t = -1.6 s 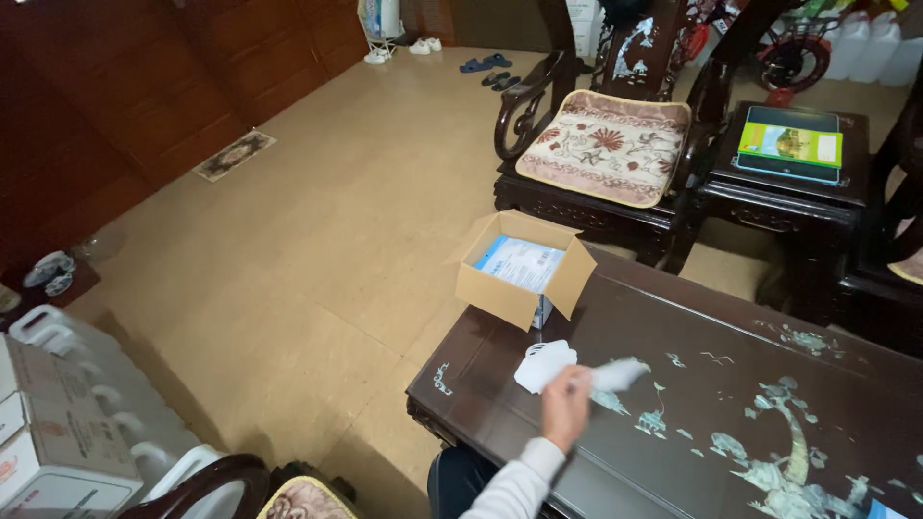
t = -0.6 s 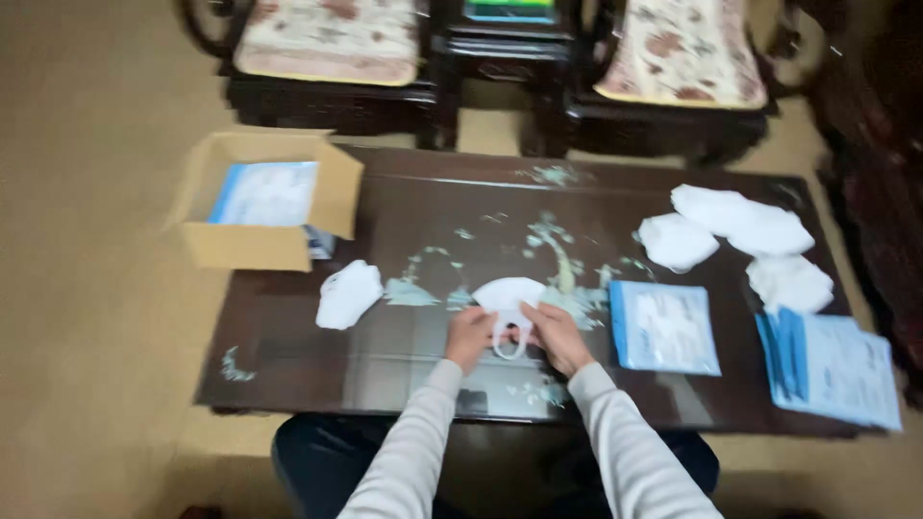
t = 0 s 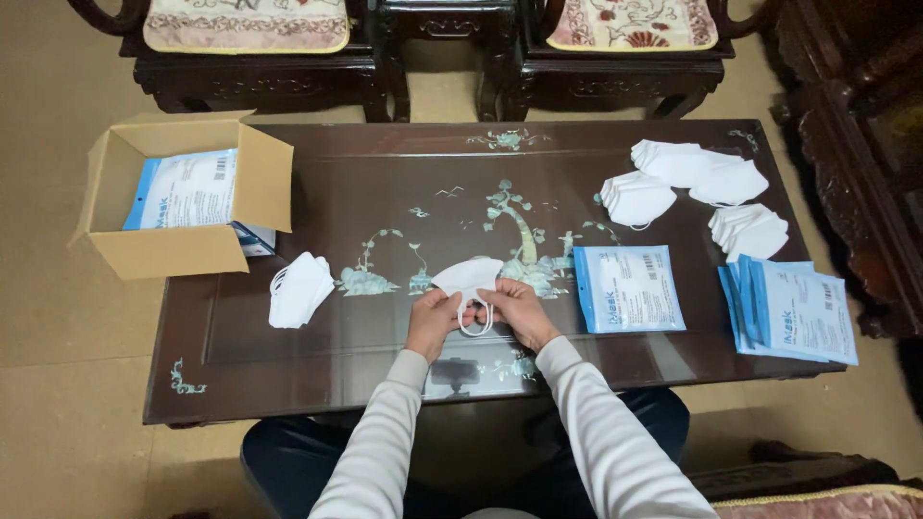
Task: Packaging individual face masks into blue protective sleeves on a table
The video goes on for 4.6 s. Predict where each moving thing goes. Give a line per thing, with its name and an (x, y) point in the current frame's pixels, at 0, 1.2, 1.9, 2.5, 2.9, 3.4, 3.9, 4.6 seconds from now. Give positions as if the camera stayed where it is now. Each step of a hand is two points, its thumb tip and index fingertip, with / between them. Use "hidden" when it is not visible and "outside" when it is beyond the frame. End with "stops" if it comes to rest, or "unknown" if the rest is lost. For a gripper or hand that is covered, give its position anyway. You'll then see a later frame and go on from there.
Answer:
blue and white mask sleeve: (629, 288) (633, 284) (548, 284) (482, 298) (487, 291) (484, 290) (484, 294) (619, 287)
white folded face mask: (469, 278) (466, 300) (496, 311) hidden hidden hidden hidden hidden
left hand: (461, 292)/(463, 296) (463, 291)/(461, 292) (495, 304)/(494, 305) (451, 283)/(458, 289) (489, 294)/(480, 296) (483, 289)/(479, 294) (466, 296)/(462, 296) (417, 301)/(417, 293)
right hand: (476, 291)/(478, 295) (583, 290)/(607, 274) (530, 298)/(531, 300) (498, 289)/(507, 264) (495, 294)/(502, 262) (491, 298)/(496, 265) (484, 300)/(492, 268) (617, 295)/(624, 270)

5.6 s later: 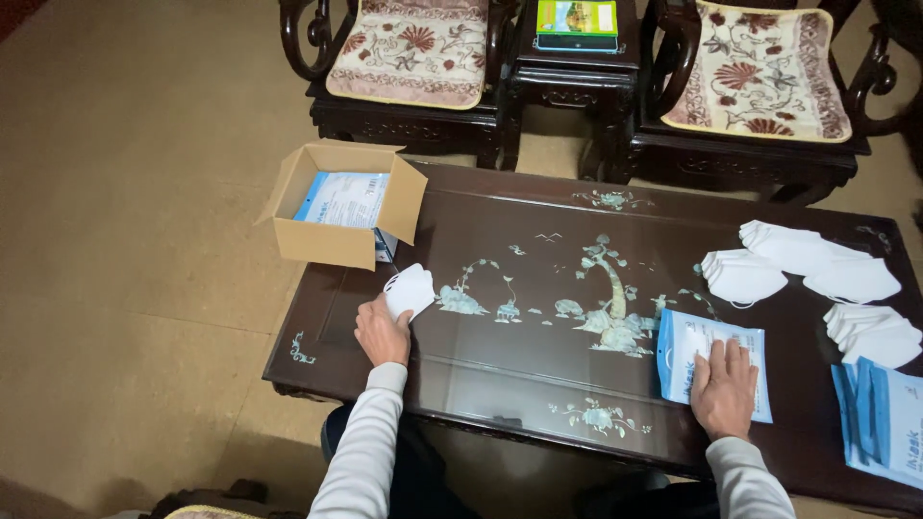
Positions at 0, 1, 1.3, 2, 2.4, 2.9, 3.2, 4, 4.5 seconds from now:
blue and white mask sleeve: (707, 360) (713, 364) (713, 364) (713, 364) (713, 364) (719, 361) (665, 348) (581, 350) (583, 348)
white folded face mask: (410, 291) (563, 327) (564, 323) (558, 362) (550, 348) (553, 348) (567, 359) hidden hidden
left hand: (410, 314)/(384, 296) (551, 321)/(548, 329) (554, 332)/(547, 337) (547, 352)/(550, 342) (558, 336)/(549, 338) (559, 335)/(551, 336) (571, 347)/(567, 345) (556, 330)/(547, 339) (571, 358)/(559, 356)
right hand: (699, 361)/(716, 342) (570, 337)/(569, 341) (567, 336)/(568, 340) (572, 348)/(571, 341) (587, 339)/(593, 330) (666, 359)/(686, 354) (644, 358)/(647, 361) (589, 348)/(603, 322) (583, 352)/(593, 323)

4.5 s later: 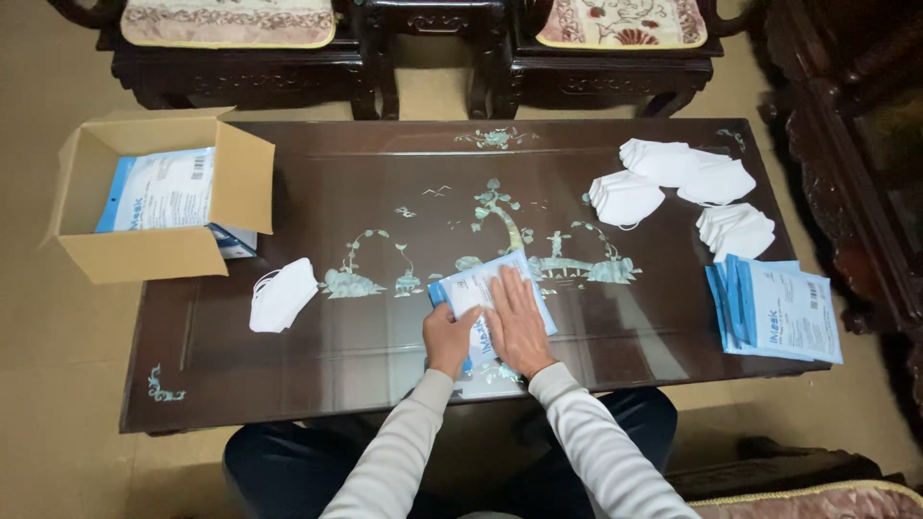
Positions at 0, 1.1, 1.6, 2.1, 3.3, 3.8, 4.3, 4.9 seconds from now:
blue and white mask sleeve: (487, 303) (529, 301) (609, 299) (621, 294) stops
white folded face mask: (283, 296) (283, 296) (290, 293) (297, 290) (467, 280) (466, 277) (472, 314) (460, 304)
left hand: (479, 313)/(468, 313) (408, 297)/(404, 286) (466, 278)/(466, 273) (293, 308)/(277, 299) (463, 298)/(460, 298) (461, 298)/(461, 300) (459, 313)/(461, 304) (465, 298)/(459, 298)
right hand: (486, 310)/(491, 277) (523, 303)/(536, 277) (612, 299)/(624, 277) (616, 295)/(626, 276) (476, 294)/(477, 296) (473, 299)/(473, 302) (485, 301)/(478, 298) (557, 287)/(563, 278)

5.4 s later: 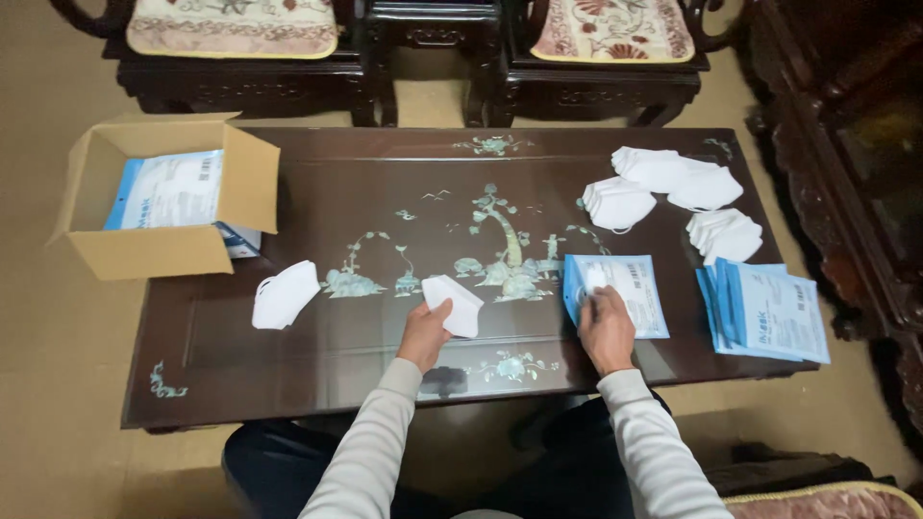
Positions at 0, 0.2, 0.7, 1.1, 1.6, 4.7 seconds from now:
blue and white mask sleeve: (617, 293) (573, 288) (487, 301) (481, 301) (485, 300) (472, 312)
left hand: (456, 296)/(453, 298) (471, 302)/(467, 303) (461, 307)/(461, 306) (478, 290)/(477, 297) (481, 295)/(476, 296) (420, 303)/(420, 294)
right hand: (582, 299)/(591, 296) (558, 302)/(562, 296) (465, 319)/(472, 317) (487, 299)/(494, 271) (487, 303)/(494, 271) (551, 303)/(540, 261)

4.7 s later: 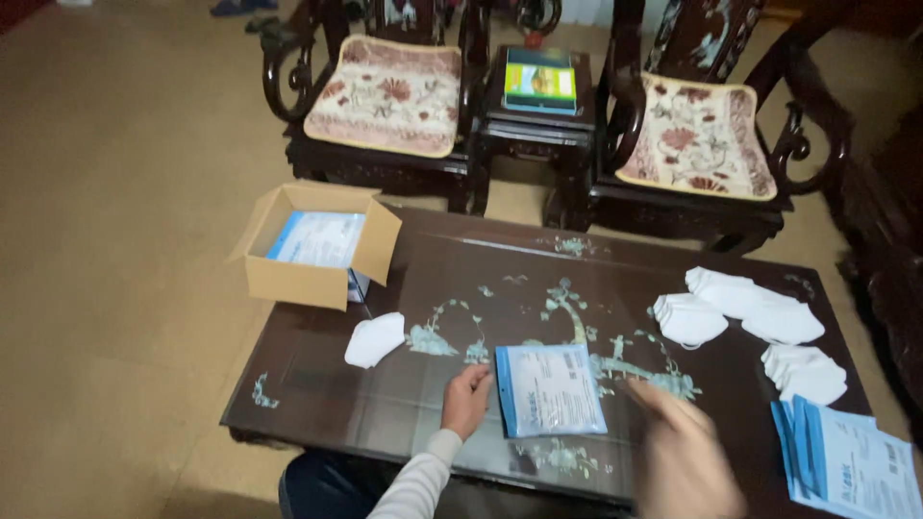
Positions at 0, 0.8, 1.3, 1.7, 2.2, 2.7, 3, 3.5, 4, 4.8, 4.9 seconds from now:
blue and white mask sleeve: (549, 389) (637, 401) (633, 371) (647, 401) (647, 401) (647, 401) (647, 401) (647, 401) (647, 401) (615, 390) (585, 384)
white folded face mask: (375, 340) (384, 335) (386, 329) (518, 376) (514, 358) (512, 358) (514, 361) (509, 383) (503, 380) (523, 390) (533, 400)
left hand: (490, 376)/(490, 368) (376, 358)/(359, 349) (381, 346)/(369, 331) (501, 377)/(492, 377) (510, 374)/(507, 377) (509, 375)/(505, 375) (507, 376)/(506, 375) (506, 388)/(507, 379) (508, 372)/(501, 373) (523, 382)/(522, 383) (536, 392)/(532, 392)
right hand: (623, 397)/(617, 357) (626, 398)/(628, 397) (618, 373)/(629, 358) (537, 360)/(534, 371) (520, 374)/(519, 378) (518, 374)/(516, 380) (517, 381)/(515, 382) (534, 370)/(519, 374) (556, 374)/(563, 366) (589, 395)/(593, 394) (568, 396)/(572, 392)

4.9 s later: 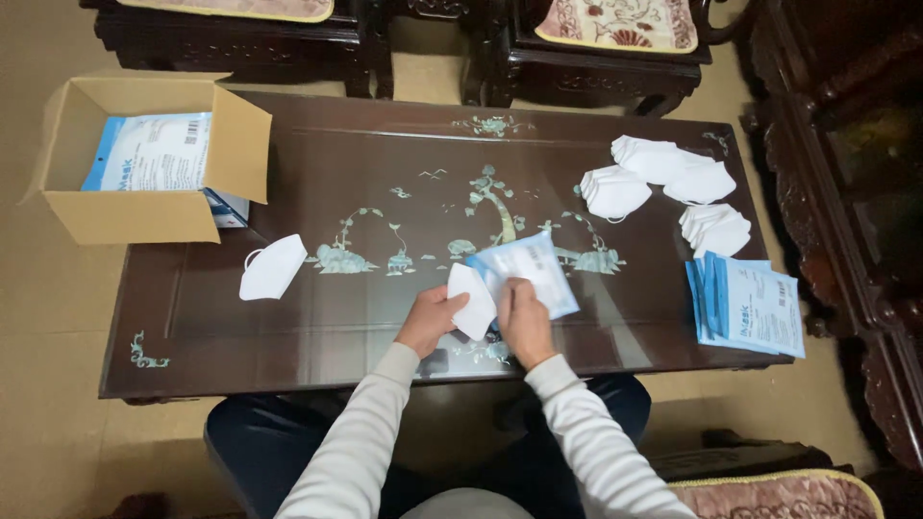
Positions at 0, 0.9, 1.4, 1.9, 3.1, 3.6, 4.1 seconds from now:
blue and white mask sleeve: (522, 277) (464, 286) (463, 285) (464, 285) (559, 284) hidden hidden
white folded face mask: (273, 268) (273, 268) (273, 268) (273, 268) (280, 265) (422, 266) (443, 258)
left hand: (473, 294)/(470, 294) (454, 265)/(452, 265) (463, 289)/(451, 290) (464, 274)/(440, 277) (278, 282)/(248, 275) (402, 265)/(388, 281) (438, 274)/(429, 285)
right hand: (506, 292)/(510, 287) (473, 287)/(485, 255) (466, 294)/(473, 261) (467, 296)/(471, 263) (548, 288)/(560, 264) unknown

